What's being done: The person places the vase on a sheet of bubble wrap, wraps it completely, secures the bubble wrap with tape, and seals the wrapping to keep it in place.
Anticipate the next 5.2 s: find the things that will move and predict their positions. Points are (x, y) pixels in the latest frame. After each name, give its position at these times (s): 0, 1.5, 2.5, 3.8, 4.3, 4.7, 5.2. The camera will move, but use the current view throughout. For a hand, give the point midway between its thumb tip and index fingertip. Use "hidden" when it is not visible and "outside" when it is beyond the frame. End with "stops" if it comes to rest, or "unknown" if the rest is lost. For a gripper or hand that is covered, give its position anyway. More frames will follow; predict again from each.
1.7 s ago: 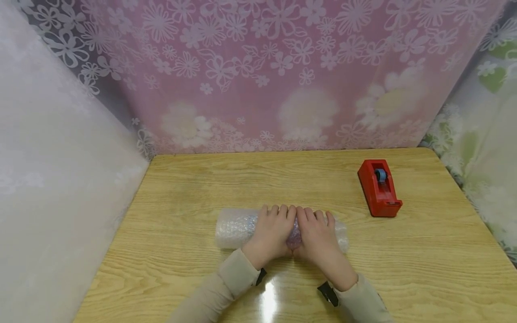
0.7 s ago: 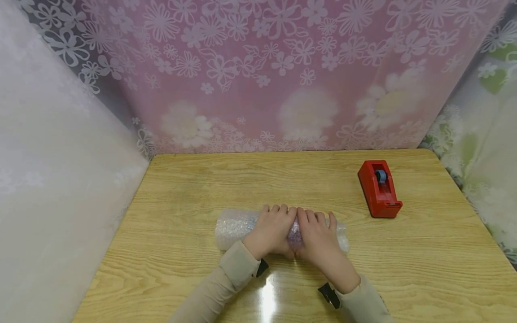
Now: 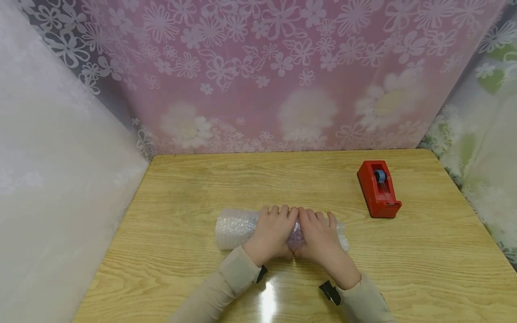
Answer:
left hand: (299, 234) (296, 229) (299, 226) stops
right hand: (300, 231) (298, 228) (299, 224) stops

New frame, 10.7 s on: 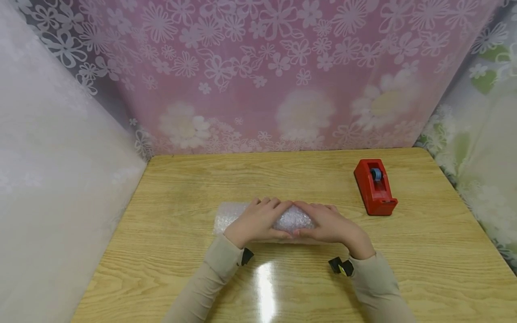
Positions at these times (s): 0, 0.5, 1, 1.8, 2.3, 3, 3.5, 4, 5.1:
piece of clear tape: hidden hidden hidden hidden hidden (380, 188) (382, 191) (382, 194) (388, 204)
right hand: (298, 217) (299, 217) (298, 218) (378, 184) (392, 190) (387, 189) (391, 193) (392, 194) (393, 204)

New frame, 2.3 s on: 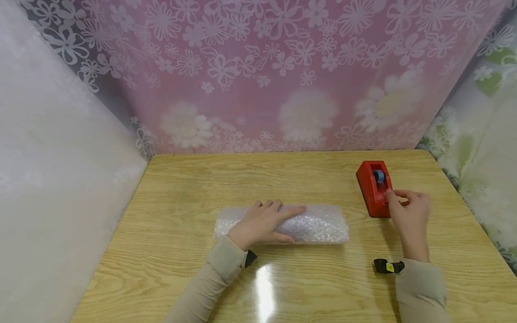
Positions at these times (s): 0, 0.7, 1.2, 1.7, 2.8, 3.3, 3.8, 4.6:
piece of clear tape: hidden (383, 189) (385, 193) (385, 196) (391, 206) stops
right hand: (395, 191) (390, 190) (394, 195) (395, 196) (396, 206) stops

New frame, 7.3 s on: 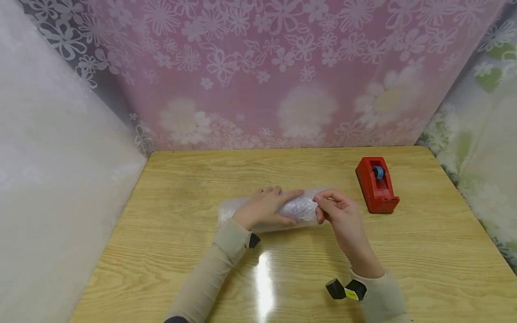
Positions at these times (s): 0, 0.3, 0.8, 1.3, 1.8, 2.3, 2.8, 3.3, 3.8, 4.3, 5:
piece of clear tape: (314, 199) (295, 210) (294, 213) stops
right hand: (320, 199) (302, 211) (300, 215) (300, 215) (300, 214) (301, 216) (298, 216) (298, 219) (301, 223) (301, 227) (302, 206)

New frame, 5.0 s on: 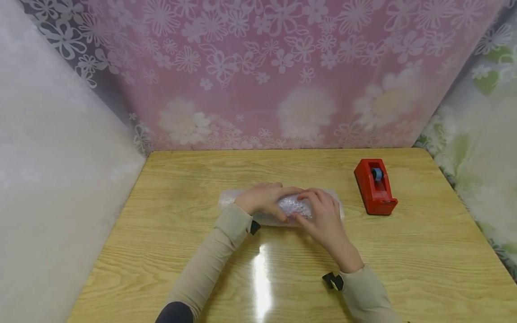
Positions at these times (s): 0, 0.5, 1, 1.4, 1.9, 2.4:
vase rolled in bubble wrap: (281, 207) (281, 207) (279, 206) (278, 207) (279, 199) (280, 191)
left hand: (300, 205) (304, 204) (299, 202) (292, 208) (293, 199) (289, 190)
right hand: (301, 207) (302, 205) (302, 206) (305, 207) (308, 198) (307, 190)

